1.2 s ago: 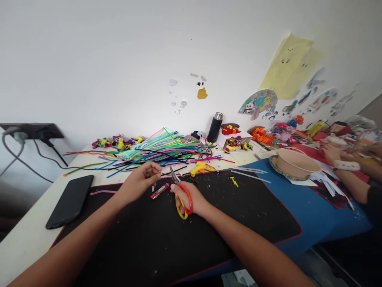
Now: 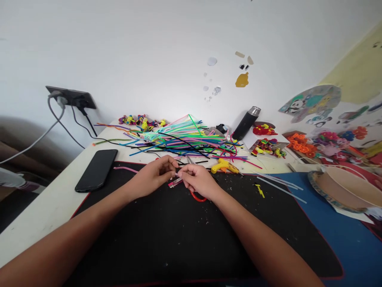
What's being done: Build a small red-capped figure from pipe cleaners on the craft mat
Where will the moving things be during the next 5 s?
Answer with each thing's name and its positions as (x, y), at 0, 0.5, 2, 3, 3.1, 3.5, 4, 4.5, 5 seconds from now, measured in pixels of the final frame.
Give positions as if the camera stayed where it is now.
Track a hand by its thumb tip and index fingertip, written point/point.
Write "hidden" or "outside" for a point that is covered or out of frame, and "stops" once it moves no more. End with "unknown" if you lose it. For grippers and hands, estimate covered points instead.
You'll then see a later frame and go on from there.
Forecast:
left hand: (177, 173)/(178, 169) (178, 173)/(176, 167) (182, 175)/(180, 168) (172, 177)/(173, 178) (172, 177)/(173, 178) (177, 172)/(175, 169) stops

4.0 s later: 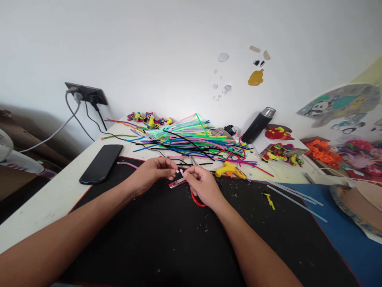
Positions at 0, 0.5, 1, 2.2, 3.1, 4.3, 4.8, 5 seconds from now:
pink lighter: (177, 183) (177, 183) (177, 183) (177, 183) (177, 183) (177, 183) (175, 180) (175, 170)
short pink pipe cleaner piece: (181, 171) (181, 172) (181, 172) (179, 197) (182, 200) stops
short pink pipe cleaner piece: (177, 171) (177, 173) (177, 173) (175, 171) (176, 175) (170, 165) (168, 161) (167, 159)
left hand: (179, 173)/(177, 168) (179, 175)/(178, 171) (179, 175)/(178, 170) (178, 172)/(175, 168) (178, 176)/(176, 173) (173, 164)/(171, 163) (170, 162)/(170, 160) (170, 161)/(169, 158)
right hand: (183, 173)/(186, 177) (182, 174)/(184, 178) (182, 173)/(185, 178) (185, 198)/(184, 200) (186, 203)/(185, 202) (188, 183)/(188, 182) (178, 184)/(182, 181) (177, 177)/(183, 178)

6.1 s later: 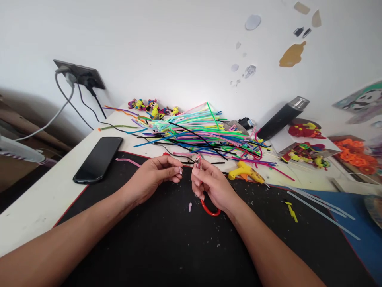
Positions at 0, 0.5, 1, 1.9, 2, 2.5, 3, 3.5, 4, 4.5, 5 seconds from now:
pink lighter: (198, 169) (199, 170) (196, 173) (202, 171) (202, 171) (203, 171) (205, 180) (202, 178) (195, 184) (188, 184) (190, 182)
short pink pipe cleaner piece: (181, 171) (184, 175) (184, 182) (188, 176) (188, 176) (188, 175) (183, 167) (180, 165) (180, 164) (182, 168) (185, 173)
left hand: (183, 170)/(182, 167) (187, 175)/(186, 172) (189, 181)/(188, 172) (193, 182)/(185, 184) (193, 182)/(186, 184) (193, 182)/(185, 183) (187, 173)/(181, 176) (185, 169)/(179, 174) (185, 169)/(178, 173) (186, 172)/(180, 176) (188, 177)/(180, 182)
right hand: (193, 169)/(196, 172) (187, 173)/(189, 174) (186, 176)/(189, 177) (189, 171)/(194, 176) (189, 172)/(194, 176) (189, 171)/(194, 175) (199, 163)/(192, 172) (197, 164)/(188, 174) (192, 171)/(191, 178) (186, 177)/(188, 185) (182, 181)/(196, 192)

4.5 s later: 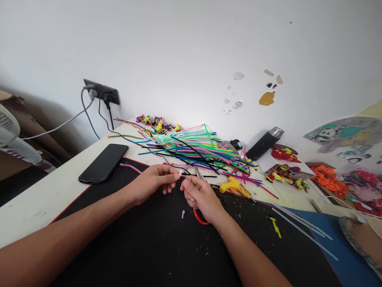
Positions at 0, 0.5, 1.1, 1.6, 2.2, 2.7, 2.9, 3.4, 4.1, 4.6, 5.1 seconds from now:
short pink pipe cleaner piece: (180, 174) (182, 178) (183, 180) (184, 181) (183, 181) (182, 178) (183, 179) (184, 182) (184, 183) (183, 182) (181, 177)
left hand: (184, 176)/(178, 181) (185, 181)/(177, 186) (187, 183)/(177, 188) (187, 184)/(178, 189) (186, 185)/(178, 189) (184, 181)/(176, 186) (184, 182)/(177, 187) (186, 186)/(179, 190) (186, 187)/(179, 191) (186, 185)/(178, 190) (184, 180)/(177, 184)
right hand: (183, 180)/(183, 190) (178, 186)/(190, 198) (180, 189)/(188, 198) (179, 190)/(187, 199) (179, 189)/(189, 199) (181, 184)/(193, 196) (182, 185)/(192, 197) (182, 187)/(190, 197) stops

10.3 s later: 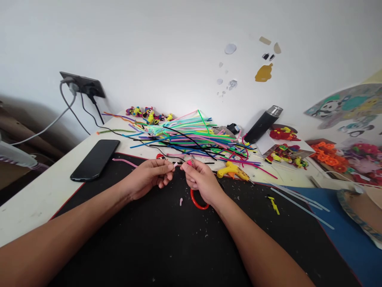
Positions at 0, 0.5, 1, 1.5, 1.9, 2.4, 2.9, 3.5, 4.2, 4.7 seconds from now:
pink lighter: (190, 163) (186, 169) (182, 174) (182, 174) (181, 175) (182, 175) (181, 175) (181, 175) (183, 173) (191, 165)

